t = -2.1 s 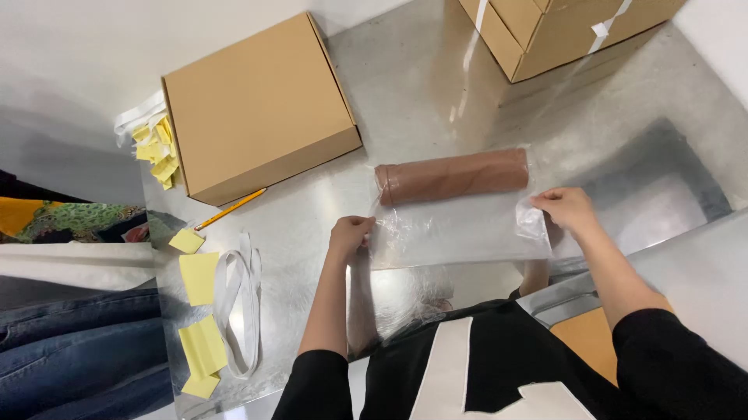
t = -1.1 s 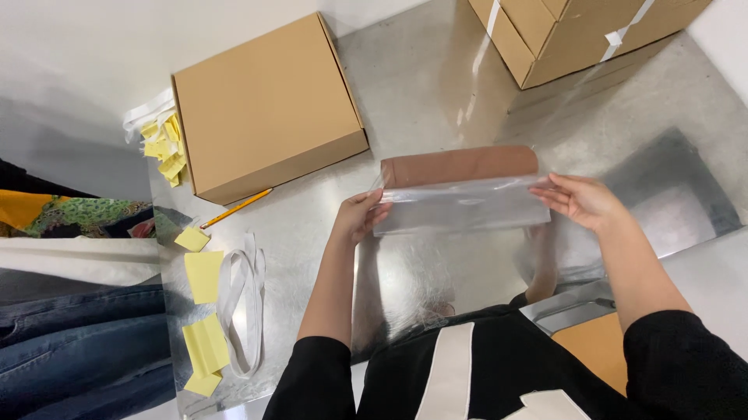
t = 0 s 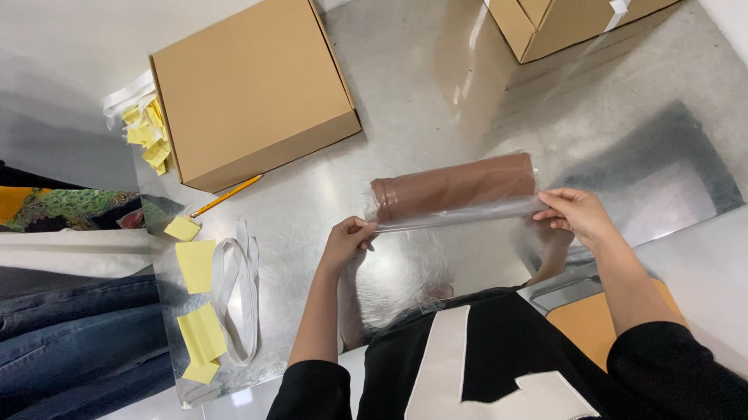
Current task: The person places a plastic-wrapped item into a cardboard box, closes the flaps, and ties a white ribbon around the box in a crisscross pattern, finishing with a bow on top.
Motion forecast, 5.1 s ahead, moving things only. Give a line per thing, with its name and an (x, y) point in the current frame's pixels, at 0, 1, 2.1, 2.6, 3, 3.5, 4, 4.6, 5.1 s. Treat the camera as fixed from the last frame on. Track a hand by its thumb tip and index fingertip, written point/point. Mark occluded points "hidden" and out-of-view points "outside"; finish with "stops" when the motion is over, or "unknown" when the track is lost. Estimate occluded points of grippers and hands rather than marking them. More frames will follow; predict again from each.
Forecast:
brown roll in clear plastic bag: (453, 190) (456, 209) (452, 210) (462, 206) (627, 158) (646, 158) stops
left hand: (375, 226)/(372, 229) (374, 248)/(369, 249) (368, 246)/(372, 250) (371, 223)/(378, 224) (418, 195)/(423, 198) (344, 219)/(348, 205) (310, 253)/(280, 237) stops
right hand: (539, 194)/(538, 196) (542, 215)/(544, 217) (449, 232)/(449, 187) (462, 226)/(467, 184) (613, 166)/(665, 160) (512, 151)/(515, 130) (335, 117)/(348, 123) (350, 98)/(360, 96) (354, 93)/(355, 73)

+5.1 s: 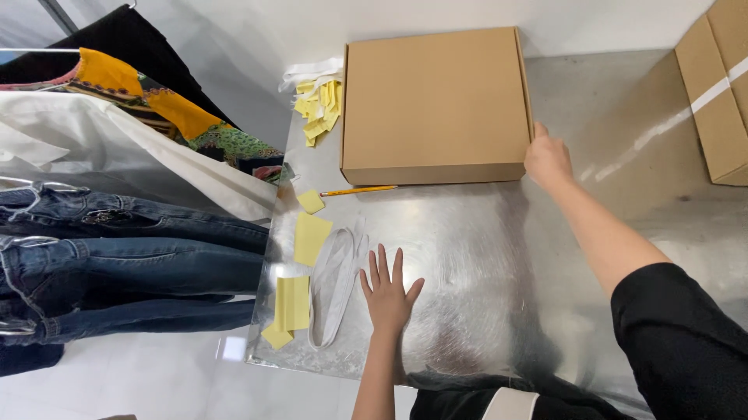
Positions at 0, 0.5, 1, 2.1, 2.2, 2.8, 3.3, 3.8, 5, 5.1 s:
flat cardboard box with hinged lid: (436, 106) (514, 112) (592, 183) (574, 214) (570, 209) (554, 144) (543, 130) (548, 142) stops
left hand: (423, 280)/(399, 251) (424, 277)/(400, 248) (493, 263)/(476, 253) (510, 280)/(507, 288) (499, 277)/(507, 282) (546, 13)/(514, 2) (488, 83)/(474, 53) (548, 114)/(542, 83) (542, 213)/(545, 195) (497, 203)/(498, 184)
right hand: (535, 150)/(540, 131) (618, 191)/(623, 174) (718, 278)/(718, 257) (683, 262)/(685, 258) (687, 279)/(678, 281) (630, 227)/(641, 207) (637, 227)/(645, 212) outside outside outside

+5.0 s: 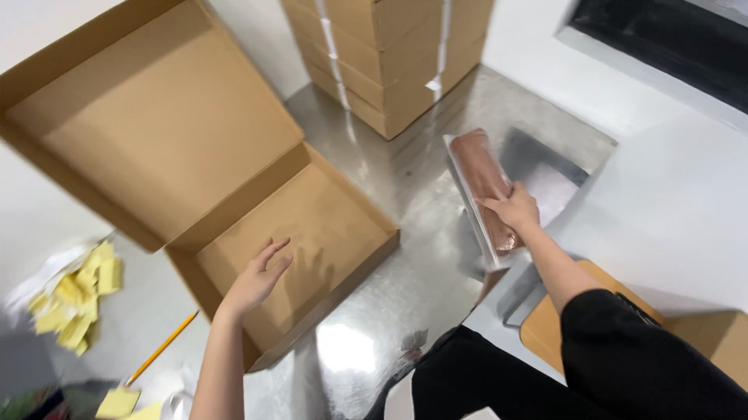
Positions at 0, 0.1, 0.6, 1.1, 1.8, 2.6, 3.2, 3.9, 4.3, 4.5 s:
brown roll in clear plastic bag: (485, 196) (479, 194) (246, 200) (278, 242) (278, 242) hidden hidden hidden hidden hidden
flat cardboard box with hinged lid: (245, 216) (245, 216) (258, 229) (234, 217) (242, 217) (276, 270) (296, 273) (299, 269) (267, 222) (260, 221)
left hand: (292, 258)/(291, 240) (272, 270)/(266, 254) (231, 340)/(217, 332) (226, 342)/(218, 335) (222, 341)/(221, 331) (217, 367)/(189, 346) (255, 380)/(231, 369) (228, 359)/(225, 350) (92, 385)/(136, 403) (74, 386)/(112, 322)
right hand: (478, 201)/(507, 190) (467, 196)/(490, 190) (292, 220)/(279, 179) (271, 173)/(256, 152) (298, 141)/(299, 132) (403, 226)/(400, 177) (422, 282)/(400, 254) (379, 216)/(375, 214) (415, 123)/(375, 134) (399, 126)/(376, 132)

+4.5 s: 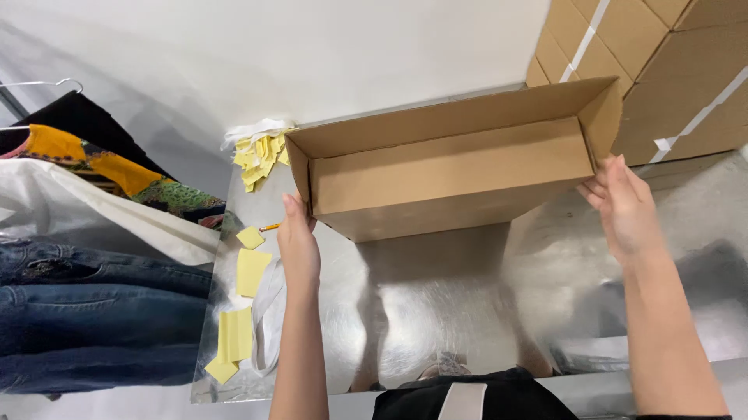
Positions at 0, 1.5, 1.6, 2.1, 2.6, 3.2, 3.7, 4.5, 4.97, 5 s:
flat cardboard box with hinged lid: (446, 166) (444, 155) (434, 160) (440, 230) (447, 240) outside stops
long white ribbon: (268, 317) (268, 317) (268, 317) (268, 317) (268, 317) (261, 319) outside outside outside outside
left hand: (285, 196)/(312, 175) (299, 177)/(322, 172) (319, 187)/(319, 171) (322, 283)/(325, 268) (331, 315)/(339, 310) (269, 358)/(257, 346) outside outside outside outside
right hand: (616, 156)/(582, 151) (620, 118)/(573, 138) (572, 148)/(583, 140) (593, 251)/(595, 265) (551, 271)/(562, 255) (391, 336)/(378, 311) outside outside outside outside

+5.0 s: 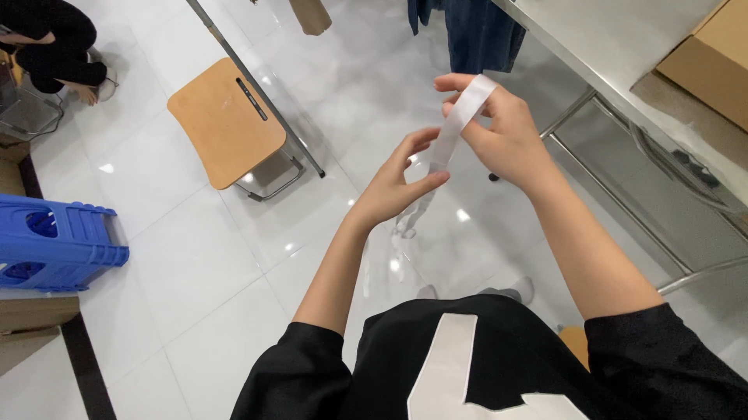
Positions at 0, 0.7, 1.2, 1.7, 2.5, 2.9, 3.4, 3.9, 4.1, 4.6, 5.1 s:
flat cardboard box with hinged lid: (711, 64) (711, 64) (711, 64) (711, 64) (711, 64) (711, 64) (711, 64) outside outside outside outside
long white ribbon: (453, 126) (407, 164) (440, 168) (508, 150) outside outside outside outside outside outside outside
left hand: (447, 176)/(441, 132) (396, 152)/(404, 161) (440, 152)/(452, 149) (518, 143)/(510, 166) outside outside outside (712, 1)/(708, 15) (707, 0)/(703, 11) outside/(724, 2) outside
right hand: (450, 110)/(436, 87) (418, 157)/(411, 122) (451, 162)/(446, 126) (564, 117)/(511, 103) outside outside outside outside outside outside outside

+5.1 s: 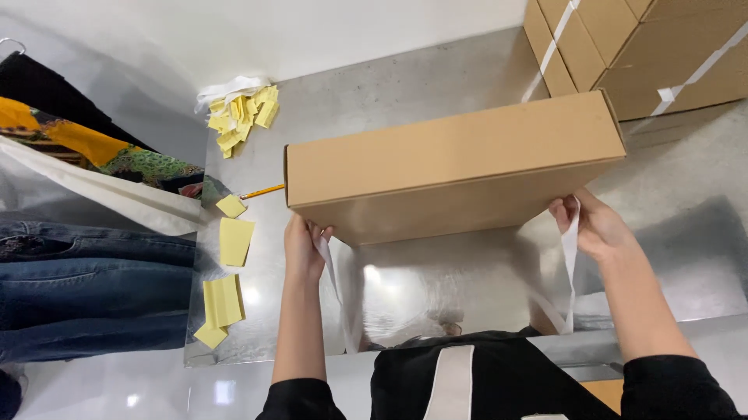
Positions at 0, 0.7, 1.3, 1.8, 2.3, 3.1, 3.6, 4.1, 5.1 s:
long white ribbon: (569, 239) (374, 267) (459, 239) (460, 241) (447, 240) (429, 260) (439, 239) (432, 240) (443, 228)
left hand: (312, 213)/(302, 231) (359, 244)/(365, 241) (467, 245)/(465, 243) (466, 244)/(464, 248) (461, 248)/(462, 249) (446, 240)/(449, 235) (429, 239)/(428, 251) (424, 245)/(427, 263) outside
right hand: (568, 182)/(566, 186) (506, 221)/(507, 236) (449, 258)/(449, 265) (456, 270)/(456, 271) (448, 243)/(449, 235) (446, 273)/(439, 279) (457, 247)/(450, 256) (445, 235)/(455, 234) (453, 233)/(461, 244)

